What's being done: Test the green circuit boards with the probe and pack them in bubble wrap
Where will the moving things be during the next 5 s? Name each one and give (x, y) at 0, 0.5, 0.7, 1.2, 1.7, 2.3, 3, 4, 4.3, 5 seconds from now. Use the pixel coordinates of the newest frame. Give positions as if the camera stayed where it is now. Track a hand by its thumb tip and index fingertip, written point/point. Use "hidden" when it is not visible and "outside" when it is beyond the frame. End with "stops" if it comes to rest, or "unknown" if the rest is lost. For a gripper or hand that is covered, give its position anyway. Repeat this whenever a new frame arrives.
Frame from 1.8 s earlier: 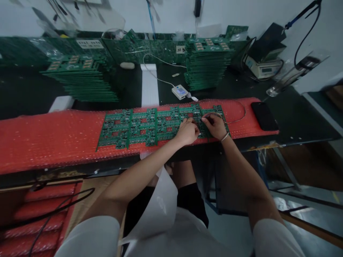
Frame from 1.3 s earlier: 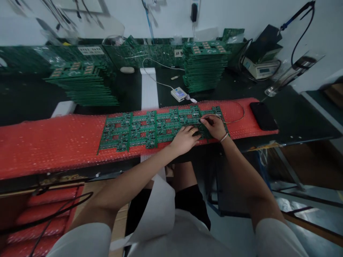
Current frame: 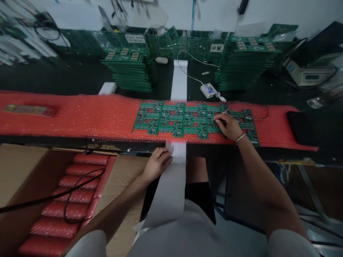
test probe with thin cable: (219, 116) (219, 117) (219, 118) (219, 116) (221, 114) (220, 115) (202, 98) stops
left hand: (171, 157)/(172, 156) (166, 158)/(171, 157) (167, 158)/(170, 158) (203, 113)/(205, 117) (209, 111)/(211, 115) (208, 115)/(212, 116) (178, 156)/(179, 150) (171, 157)/(173, 153) (172, 157)/(173, 153) (171, 157)/(173, 157)
right hand: (217, 121)/(214, 120) (217, 121)/(214, 121) (217, 121)/(214, 120) (217, 120)/(214, 119) (217, 120)/(215, 119) (217, 120)/(214, 119) (199, 101)/(200, 103) stops

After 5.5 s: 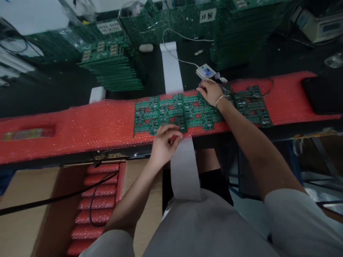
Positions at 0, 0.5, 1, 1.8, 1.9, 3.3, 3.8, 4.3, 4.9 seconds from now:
test probe with thin cable: (199, 86) (202, 81) (202, 81) (206, 109) (205, 110) (207, 108) (206, 109) (199, 106) (194, 106)
left hand: (180, 135)/(182, 137) (199, 99)/(199, 101) (198, 104)/(204, 103) (181, 141)/(184, 138) (180, 146)/(182, 145) (204, 124)/(206, 126) (207, 130)/(208, 126) (203, 141)/(206, 130) (185, 154)/(184, 149)
right hand: (196, 88)/(197, 90) (199, 84)/(198, 85) (198, 82)/(199, 85) (202, 113)/(203, 114) (201, 114)/(203, 115) (202, 113)/(203, 114) (202, 113)/(203, 114) (196, 110)/(193, 110) (192, 113)/(190, 113)

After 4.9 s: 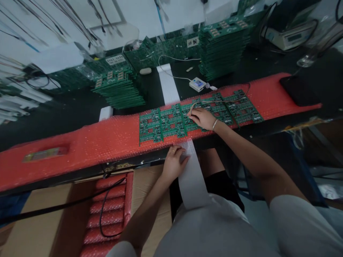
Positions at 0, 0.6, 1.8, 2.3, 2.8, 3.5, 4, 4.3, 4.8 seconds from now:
test probe with thin cable: (191, 111) (191, 111) (196, 106) (195, 107) (173, 99) stops
left hand: (188, 156)/(187, 151) (187, 156)/(190, 156) (186, 112)/(188, 110) (187, 119)/(189, 115) (186, 140)/(184, 128) (186, 158)/(186, 152) (189, 154)/(189, 153) (188, 154)/(190, 155) (171, 116)/(173, 118)
right hand: (190, 117)/(188, 118) (191, 117)/(189, 117) (194, 110)/(193, 110) (193, 108)/(194, 110) (170, 103)/(173, 104) stops

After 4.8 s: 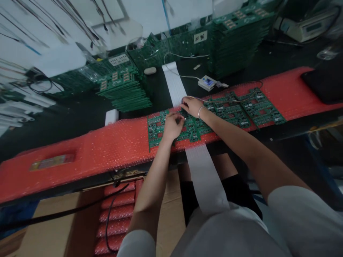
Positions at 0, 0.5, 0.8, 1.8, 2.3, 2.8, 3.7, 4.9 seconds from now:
test probe with thin cable: (183, 102) (183, 101) (183, 100) (189, 122) (188, 122) (188, 122) (189, 121) (179, 122)
left hand: (183, 119)/(184, 120) (183, 114)/(184, 115) (182, 119)/(188, 116) (179, 148)/(183, 144) (205, 161)/(206, 158) (206, 158)/(206, 159) (189, 137)/(191, 138) (199, 154)/(200, 152)
right hand: (181, 105)/(182, 106) (180, 104)/(181, 104) (180, 101)/(182, 103) (185, 127)/(187, 126) (184, 127)/(188, 127) (185, 127)/(188, 127) (185, 126)/(189, 126) (177, 126)/(176, 128)

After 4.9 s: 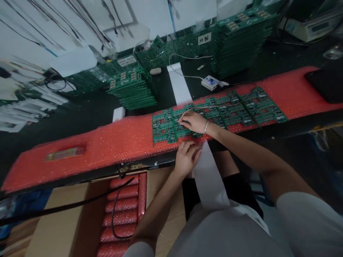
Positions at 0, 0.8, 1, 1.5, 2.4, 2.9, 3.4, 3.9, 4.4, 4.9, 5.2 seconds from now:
test probe with thin cable: (181, 119) (179, 119) (180, 119) (180, 117) (180, 121) (178, 122) (179, 120) (177, 112) (167, 105) stops
left hand: (201, 149)/(201, 148) (209, 157)/(208, 153) (211, 155)/(211, 154) (210, 154)/(211, 154) (194, 146)/(197, 148) (176, 118)/(178, 119) (177, 118)/(178, 117) (175, 126)/(180, 120) (197, 160)/(196, 152) (191, 160)/(193, 154) (190, 158)/(192, 154)
right hand: (180, 123)/(179, 124) (178, 124)/(177, 126) (179, 124)/(178, 126) (179, 122)/(178, 124) (179, 123)/(181, 124) (178, 124)/(181, 125) (179, 124)/(181, 125) (176, 115)/(180, 117) (163, 107)/(171, 109) stops

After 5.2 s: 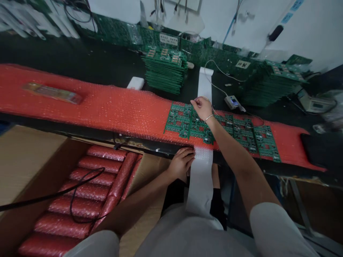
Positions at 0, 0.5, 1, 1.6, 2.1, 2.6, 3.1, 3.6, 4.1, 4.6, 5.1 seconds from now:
test probe with thin cable: (193, 100) (190, 99) (187, 100) (186, 101) (186, 102) (186, 101) (186, 101) (189, 99) (183, 119) stops
left hand: (195, 158)/(198, 155) (193, 162)/(196, 159) (194, 159)/(196, 158) (193, 160)/(195, 161) (180, 113)/(184, 115) (183, 110)/(184, 112) (182, 117)/(187, 116) (183, 117)/(186, 116) (174, 129)/(176, 128) (186, 152)/(188, 152) (198, 158)/(198, 158)
right hand: (191, 99)/(195, 105) (186, 98)/(191, 103) (184, 101)/(189, 105) (184, 101)/(189, 106) (183, 101)/(188, 105) (183, 101)/(188, 105) (183, 100)/(188, 105) (186, 99)/(190, 104) (179, 120)/(186, 124) (179, 121)/(185, 125) (179, 123)/(184, 124)

